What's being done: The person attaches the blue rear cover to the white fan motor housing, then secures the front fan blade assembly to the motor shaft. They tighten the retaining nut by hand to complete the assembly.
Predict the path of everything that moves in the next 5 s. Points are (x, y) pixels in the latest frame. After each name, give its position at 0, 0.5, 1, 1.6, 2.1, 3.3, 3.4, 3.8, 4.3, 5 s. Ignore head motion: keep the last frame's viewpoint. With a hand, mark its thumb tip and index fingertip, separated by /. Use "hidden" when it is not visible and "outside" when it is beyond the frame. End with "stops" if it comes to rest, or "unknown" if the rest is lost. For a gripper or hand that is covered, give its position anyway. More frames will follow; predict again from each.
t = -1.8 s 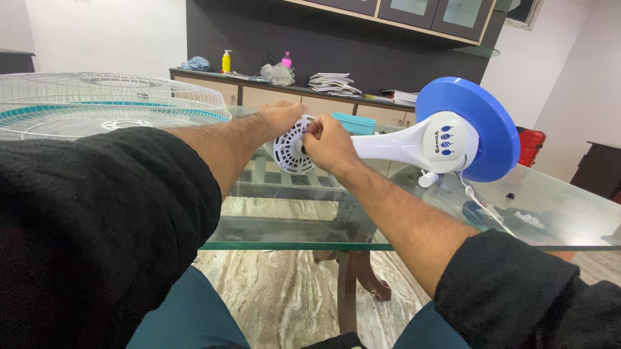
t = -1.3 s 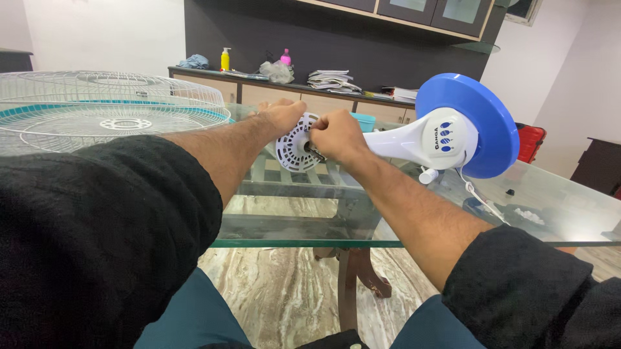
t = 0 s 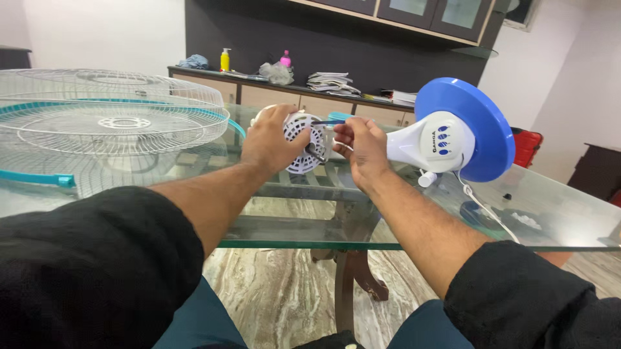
small thin screwdriver: (332, 122) (323, 124) (316, 133) (317, 133) (316, 134) (314, 129) (314, 129) (318, 133) (331, 129) (329, 130)
right hand: (348, 122)/(346, 122) (333, 127)/(337, 126) (323, 140)/(329, 140) (323, 140)/(330, 141) (323, 139)/(326, 138) (321, 128)/(314, 126) (319, 129)/(314, 124) (317, 135)/(317, 126) (327, 130)/(329, 128) (328, 131)/(327, 126)

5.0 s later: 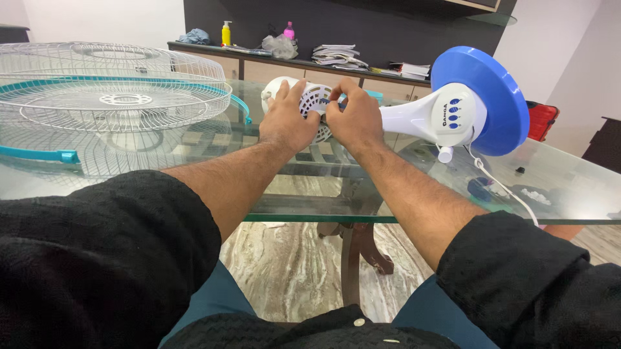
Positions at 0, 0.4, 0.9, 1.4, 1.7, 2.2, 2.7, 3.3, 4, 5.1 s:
small thin screwdriver: (336, 104) (337, 104) (336, 104) (334, 103) (334, 104) (333, 105) (324, 102) (323, 102) (323, 101) (333, 107)

